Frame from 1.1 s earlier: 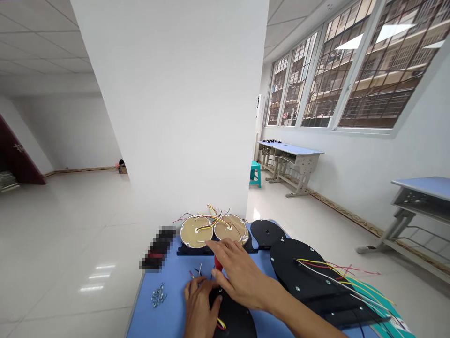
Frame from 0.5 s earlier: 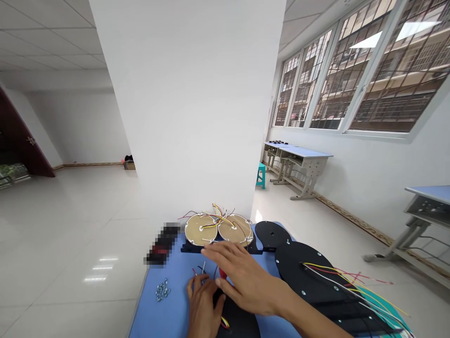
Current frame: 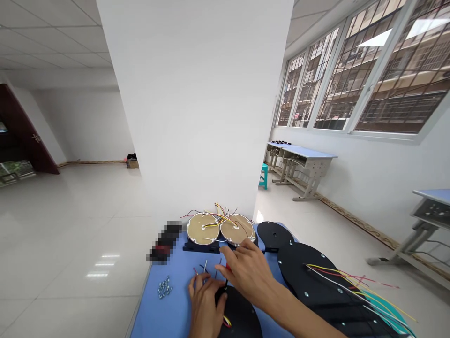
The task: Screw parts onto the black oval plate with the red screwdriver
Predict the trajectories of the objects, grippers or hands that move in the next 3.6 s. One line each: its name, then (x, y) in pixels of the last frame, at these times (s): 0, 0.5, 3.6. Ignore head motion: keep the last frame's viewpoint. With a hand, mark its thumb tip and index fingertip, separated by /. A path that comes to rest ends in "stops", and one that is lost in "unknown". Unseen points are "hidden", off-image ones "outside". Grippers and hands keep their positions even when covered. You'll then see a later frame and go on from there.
red screwdriver: (228, 270) (227, 272) (290, 301)
left hand: (219, 296)/(228, 287) (219, 295)/(228, 285) (239, 297)/(237, 296)
right hand: (221, 268)/(218, 257) (224, 267)/(218, 256) (286, 303)/(279, 286)

